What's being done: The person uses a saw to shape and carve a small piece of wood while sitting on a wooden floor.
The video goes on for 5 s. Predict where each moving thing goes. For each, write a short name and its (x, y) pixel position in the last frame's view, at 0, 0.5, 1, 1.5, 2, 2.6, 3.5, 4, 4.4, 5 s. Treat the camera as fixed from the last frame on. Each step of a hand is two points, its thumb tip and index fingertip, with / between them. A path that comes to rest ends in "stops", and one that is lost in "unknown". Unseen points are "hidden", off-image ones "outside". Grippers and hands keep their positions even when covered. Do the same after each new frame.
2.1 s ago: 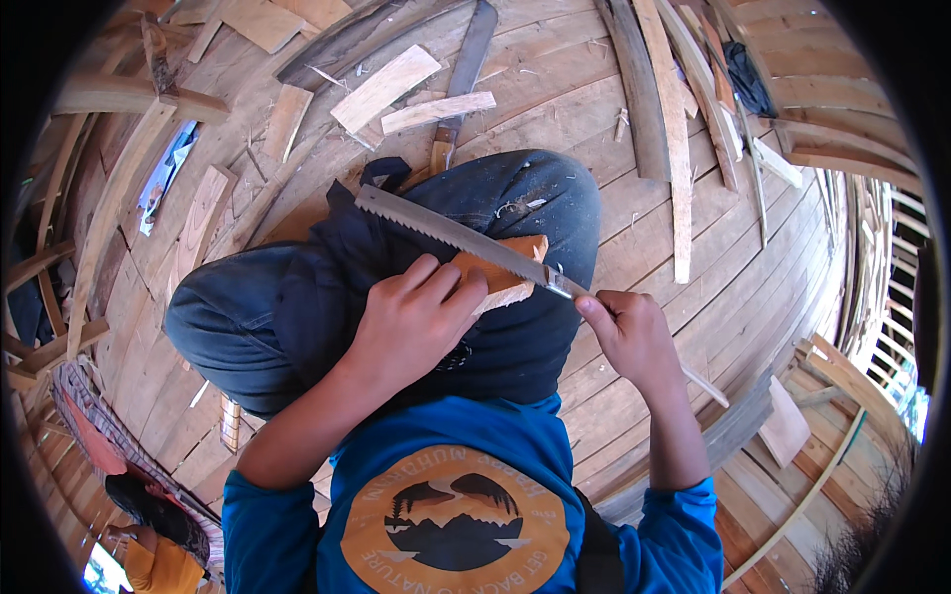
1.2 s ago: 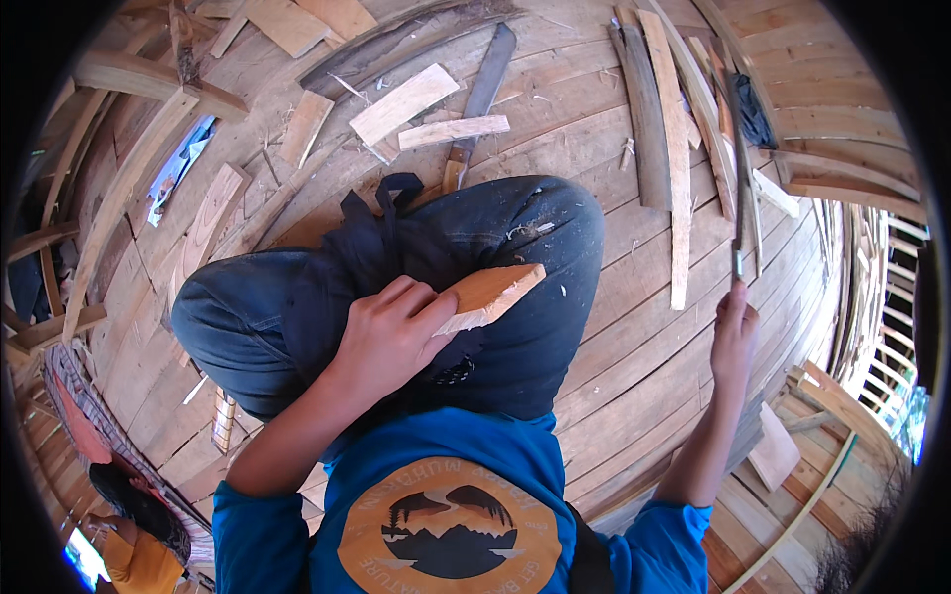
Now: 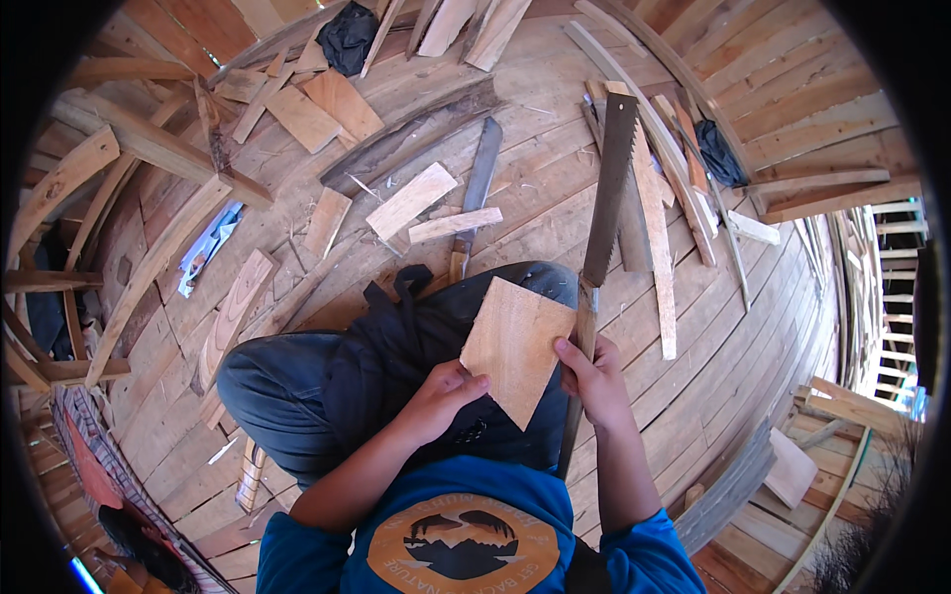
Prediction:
hand saw with wooden handle: (597, 255) (608, 255) (584, 299) (539, 337) (510, 349) (516, 341) (505, 356) (488, 356) (508, 332) (536, 308)
small angular wood piece: (517, 349) (524, 360) (493, 333) (526, 339) (521, 341) (518, 341) (516, 346) (510, 343) (511, 344) (503, 341)
left hand: (485, 378)/(498, 363) (493, 359)/(493, 342) (471, 358)/(459, 339) (524, 367)/(517, 344) (513, 377)/(508, 351) (511, 373)/(507, 346) (508, 378)/(502, 354) (505, 375)/(499, 349) (503, 371)/(501, 345) (499, 375)/(492, 352)
right hand: (557, 339)/(557, 348) (570, 326)/(559, 337) (606, 346)/(585, 390) (571, 387)/(559, 423) (549, 389)/(551, 415) (548, 383)/(561, 407) (541, 389)/(567, 406) (533, 382)/(561, 403) (540, 378)/(573, 396) (563, 349)/(593, 371)

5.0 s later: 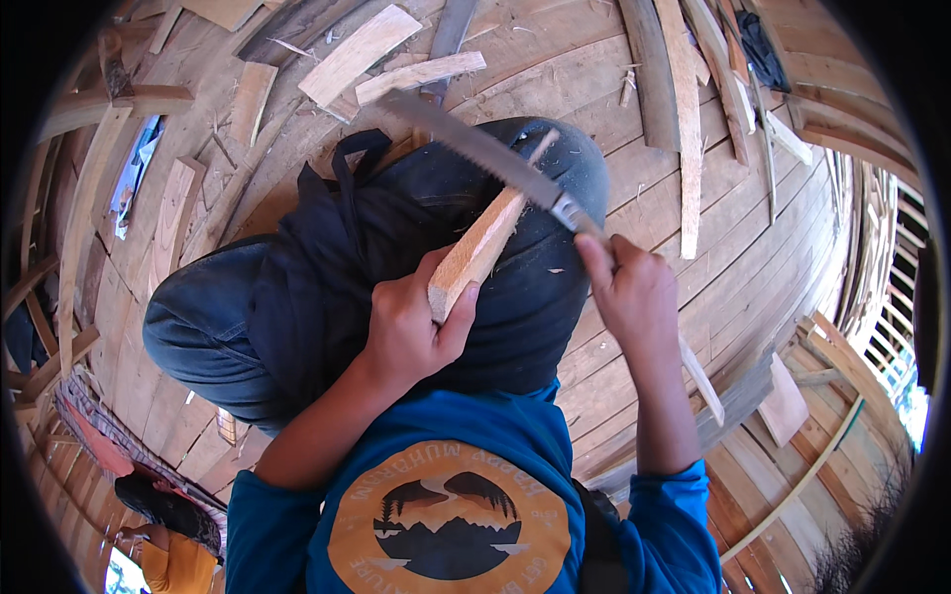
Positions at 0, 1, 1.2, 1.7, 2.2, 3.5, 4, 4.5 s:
hand saw with wooden handle: (535, 187) (479, 217) (480, 222) (485, 188) (482, 205) (625, 170) (547, 267) (559, 263)
small angular wood piece: (484, 238) (476, 248) (473, 246) (463, 246) (468, 240) (506, 272) (514, 270) (516, 279)
left hand: (478, 288)/(469, 254) (467, 285)/(461, 253) (464, 281)/(458, 250) (456, 283)/(449, 253) (455, 275)/(451, 244) (457, 305)/(495, 259) (470, 304)/(478, 268) (469, 299)/(480, 280)
right hand: (572, 250)/(610, 282) (532, 266)/(585, 291) (531, 291)/(586, 311) (539, 242)/(588, 274) (532, 255)/(588, 277) (627, 239)/(594, 288) (592, 318)/(600, 349) (599, 304)/(612, 337)

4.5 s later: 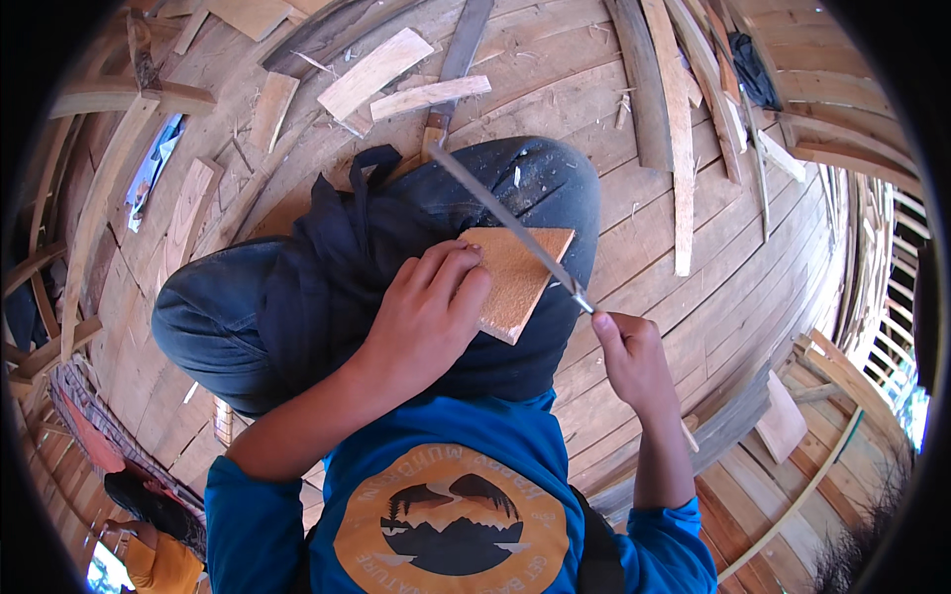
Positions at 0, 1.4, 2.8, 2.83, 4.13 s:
hand saw with wooden handle: (553, 267) (551, 236) (538, 254) (557, 227) (572, 203)
small angular wood piece: (511, 278) (510, 275) (511, 269) (508, 273) (496, 204)
left hand: (468, 297)/(478, 278) (475, 306)/(479, 284) (466, 302)/(474, 273) (468, 304)/(476, 275) (451, 240)/(491, 200)
right hand: (591, 305)/(605, 340) (591, 284)/(617, 319) (586, 279)/(614, 315) (588, 276)/(615, 312) (581, 249)/(574, 296)

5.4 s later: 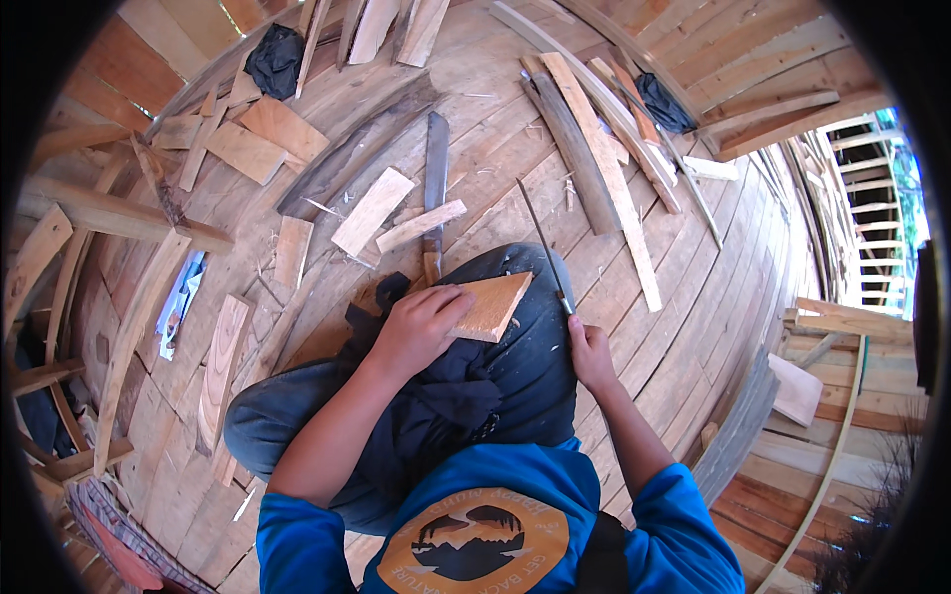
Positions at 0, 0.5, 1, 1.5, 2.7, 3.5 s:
hand saw with wooden handle: (557, 281) (533, 291) (508, 310) (509, 310) (564, 275) (573, 241)
small angular wood piece: (486, 306) (485, 306) (491, 307) (493, 310) (498, 322) (508, 300)
left hand: (453, 326)/(469, 298) (454, 328)/(470, 299) (456, 318)/(469, 301) (459, 319)/(471, 303) (494, 377)/(484, 315) (501, 312)/(479, 298)
right hand: (569, 315)/(574, 353) (558, 336)/(572, 371) (545, 341)/(570, 370) (542, 340)/(567, 367) (576, 313)/(571, 357) (560, 307)/(561, 326)

